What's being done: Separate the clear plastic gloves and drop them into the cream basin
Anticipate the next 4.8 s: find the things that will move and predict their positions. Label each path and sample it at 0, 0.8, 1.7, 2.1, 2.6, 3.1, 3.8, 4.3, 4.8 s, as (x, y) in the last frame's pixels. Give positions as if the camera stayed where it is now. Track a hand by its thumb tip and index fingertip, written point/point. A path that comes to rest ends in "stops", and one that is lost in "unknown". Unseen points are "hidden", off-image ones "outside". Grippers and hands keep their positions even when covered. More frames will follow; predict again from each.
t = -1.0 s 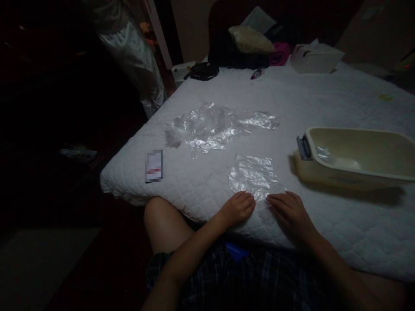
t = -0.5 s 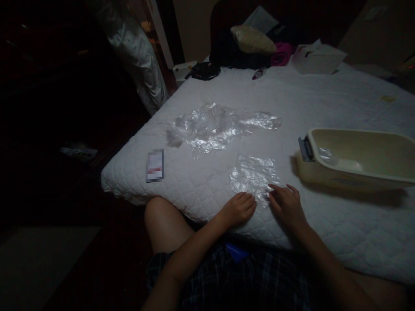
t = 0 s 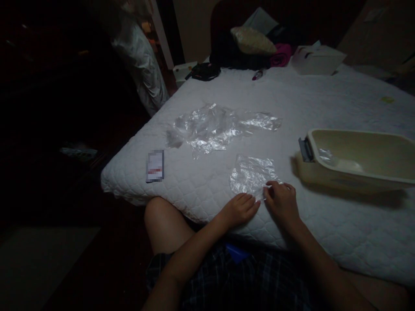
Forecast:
left hand: (254, 210)/(258, 205) (253, 210)/(257, 206) (252, 210)/(255, 206) (254, 208)/(257, 204) (254, 209)/(258, 204) (255, 210)/(258, 205) (246, 203)/(250, 195) (230, 185)/(226, 181) (227, 181)/(226, 184)
right hand: (266, 189)/(266, 185) (263, 183)/(263, 180) (283, 190)/(277, 186) (294, 193)/(292, 187) (284, 186)/(281, 181) (266, 181)/(266, 178) (277, 183)/(278, 180) (267, 196)/(271, 195) (275, 184)/(276, 184)

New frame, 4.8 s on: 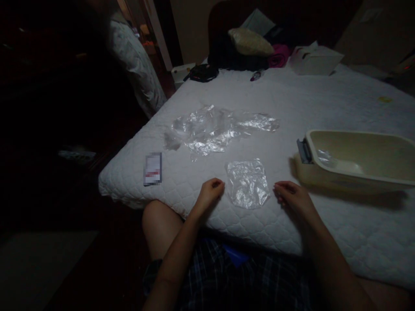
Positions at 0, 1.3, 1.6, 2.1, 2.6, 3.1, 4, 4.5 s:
left hand: (226, 184)/(225, 186) (231, 179)/(230, 175) (230, 178)/(230, 178) (229, 178)/(229, 177) (230, 177)/(227, 175) (230, 178)/(227, 174) (228, 192)/(227, 189) (231, 188)/(227, 188)
right hand: (274, 186)/(275, 186) (263, 173)/(264, 173) (264, 174)/(265, 173) (266, 176)/(264, 170) (264, 174)/(263, 171) (264, 175)/(263, 171) (270, 186)/(269, 190) (268, 187)/(267, 189)

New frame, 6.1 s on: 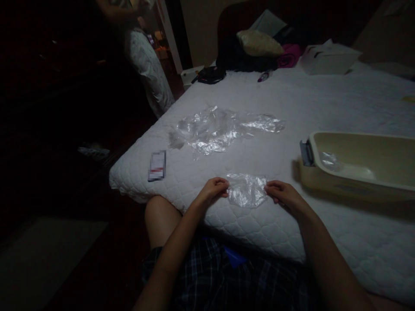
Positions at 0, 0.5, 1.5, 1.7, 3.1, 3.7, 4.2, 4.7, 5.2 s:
left hand: (231, 184)/(228, 183) (233, 185)/(228, 184) (233, 188)/(229, 185) (232, 188)/(230, 186) (229, 190)/(230, 187) (240, 209)/(244, 194) (239, 209)/(243, 194) (238, 210)/(241, 197) (237, 214)/(241, 199)
right hand: (264, 187)/(265, 187) (263, 189)/(266, 188) (265, 188)/(267, 189) (266, 190)/(268, 189) (240, 215)/(241, 192) (242, 213)/(244, 191) (251, 210)/(251, 191) (265, 190)/(266, 175) (254, 197)/(246, 192)

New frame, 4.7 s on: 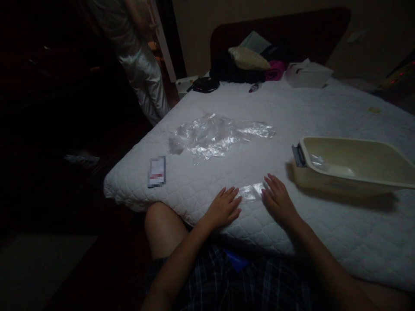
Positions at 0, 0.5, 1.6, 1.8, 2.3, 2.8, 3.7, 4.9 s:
clear plastic glove: (251, 192) (246, 194) (244, 196) (246, 189) stops
left hand: (240, 212)/(243, 199) (240, 215)/(242, 201) (239, 196)/(241, 193) (239, 194)/(241, 195) (240, 188)/(240, 193) (241, 187)/(238, 192) (235, 188)/(234, 190) (237, 197)/(242, 188)
right hand: (264, 191)/(264, 177) (254, 198)/(247, 193) (252, 200)/(248, 194) (253, 197)/(249, 194) (251, 190)/(251, 194) (253, 187)/(256, 182) (242, 201)/(238, 187) (249, 196)/(243, 189)

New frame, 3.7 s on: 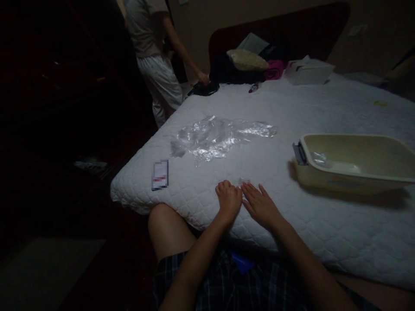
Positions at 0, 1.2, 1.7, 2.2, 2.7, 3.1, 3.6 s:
clear plastic glove: (245, 187) (245, 187) (247, 194) (247, 194) (250, 195) (253, 197) (317, 160)
left hand: (237, 189)/(236, 191) (239, 198)/(243, 188) (245, 196)/(245, 195) (244, 190)/(243, 193) (248, 192)/(247, 195) stops
right hand: (244, 201)/(240, 187) (251, 196)/(244, 189) (255, 193)/(252, 189) (260, 188)/(255, 186) (255, 190)/(255, 192) (256, 189)/(255, 189) (323, 154)/(322, 156)

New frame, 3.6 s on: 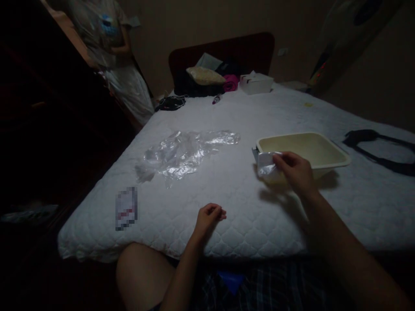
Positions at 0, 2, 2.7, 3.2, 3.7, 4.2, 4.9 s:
clear plastic glove: (268, 163) (272, 161) (276, 161) stops
clear plastic glove: hidden hidden (186, 166) (186, 166) (187, 167) (189, 171) (199, 168)
left hand: (222, 207)/(221, 210) (220, 204)/(222, 212) (207, 203)/(210, 203) (195, 201)/(190, 193) stops
right hand: (272, 157)/(272, 158) (265, 155)/(267, 155) (217, 187)/(215, 179) (207, 179)/(205, 173) (182, 180)/(177, 174) (189, 182)/(187, 179) (208, 159)/(208, 165)

